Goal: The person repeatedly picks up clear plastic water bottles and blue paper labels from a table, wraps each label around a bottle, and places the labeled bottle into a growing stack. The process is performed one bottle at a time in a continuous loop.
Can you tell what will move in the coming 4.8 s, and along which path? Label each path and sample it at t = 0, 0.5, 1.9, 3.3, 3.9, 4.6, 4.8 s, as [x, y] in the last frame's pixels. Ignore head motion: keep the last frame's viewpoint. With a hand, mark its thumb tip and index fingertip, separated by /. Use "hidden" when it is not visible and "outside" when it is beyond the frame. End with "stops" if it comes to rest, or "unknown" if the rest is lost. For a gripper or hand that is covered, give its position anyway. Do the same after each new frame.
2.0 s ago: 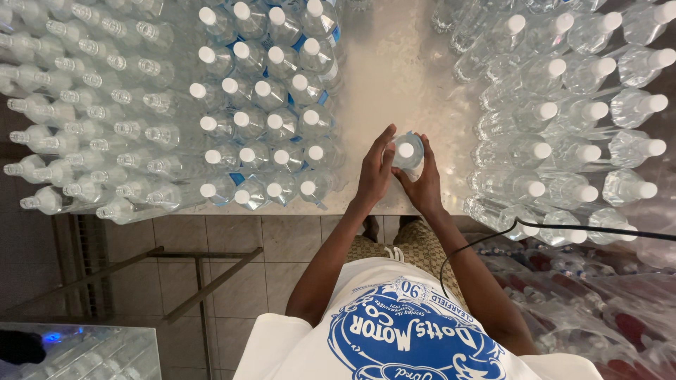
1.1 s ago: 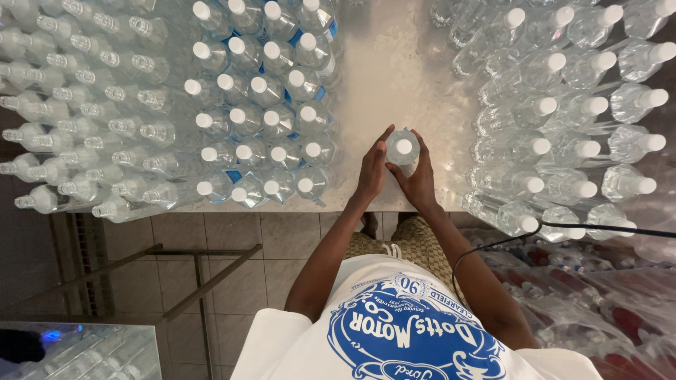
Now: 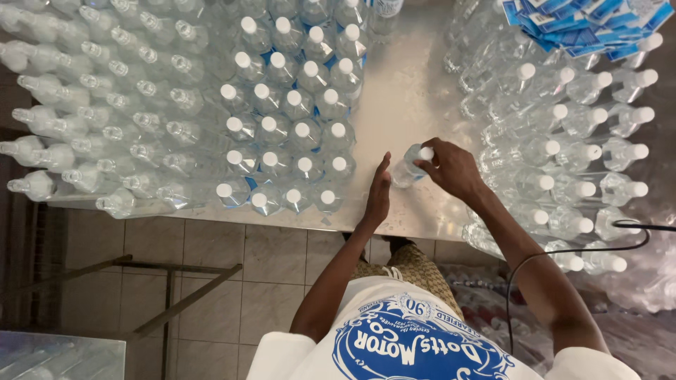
clear water bottle with white cap: [412, 166] [385, 31] [386, 25] stops
clear water bottle with white cap: [486, 237] [486, 237] [486, 237] [486, 237] [486, 237] [463, 234] [434, 204]
blue and white bottle label: hidden hidden [543, 7] [489, 139] [431, 212] [410, 208] [393, 210]
left hand: [388, 174]/[390, 153] [362, 218]/[369, 205] [404, 199]/[415, 198] [450, 165]/[437, 125] [423, 206]/[421, 199] [410, 204]/[397, 205] [406, 202]/[393, 193]
right hand: [418, 163]/[424, 148] [381, 16]/[396, 7] [550, 4]/[549, 16] [508, 125]/[496, 118] [528, 187]/[547, 182] [480, 235]/[493, 228] [447, 209]/[458, 200]

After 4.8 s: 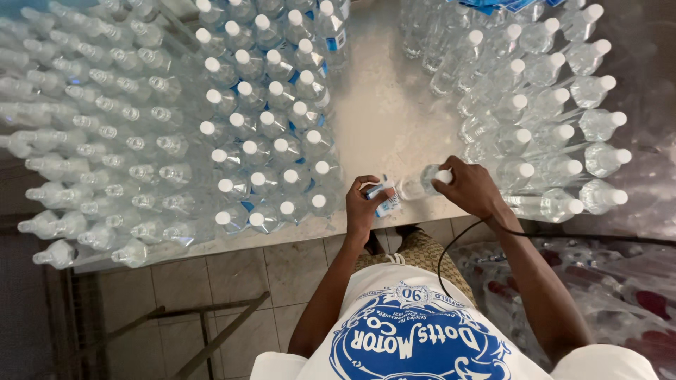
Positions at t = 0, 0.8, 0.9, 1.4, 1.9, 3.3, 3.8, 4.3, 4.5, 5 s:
clear water bottle with white cap: [423, 183] [398, 148] stops
blue and white bottle label: [383, 197] [391, 173] [393, 172] [399, 170] [405, 147] hidden hidden hidden hidden hidden
left hand: [393, 187]/[379, 182] [414, 181]/[386, 148] [416, 185]/[390, 152] [386, 180]/[381, 147] [400, 132]/[393, 127] [386, 147]/[386, 132] [382, 150]/[386, 134] [379, 155]/[382, 136] stops
right hand: [434, 183]/[444, 172] [405, 167]/[401, 178] [408, 170]/[405, 172] [407, 166]/[400, 166] [415, 135]/[411, 142] [389, 174]/[413, 137] [388, 169]/[410, 139] stops

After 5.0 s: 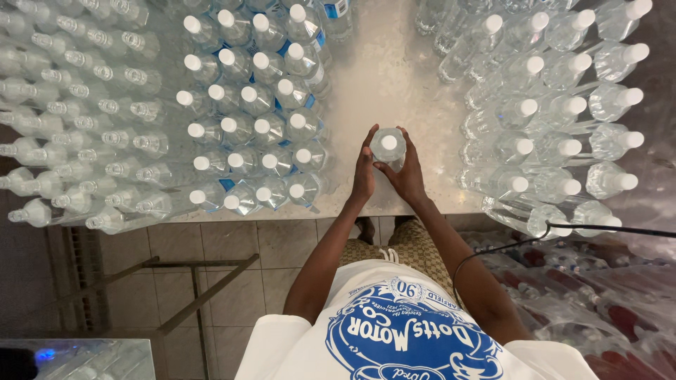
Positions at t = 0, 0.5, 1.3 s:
clear water bottle with white cap: [388, 147] [388, 146] [368, 125]
left hand: [365, 148]/[374, 125] [369, 153]/[369, 138] [351, 182]/[353, 169]
right hand: [371, 163]/[403, 128] [372, 163]/[406, 131] [375, 115]/[382, 96]

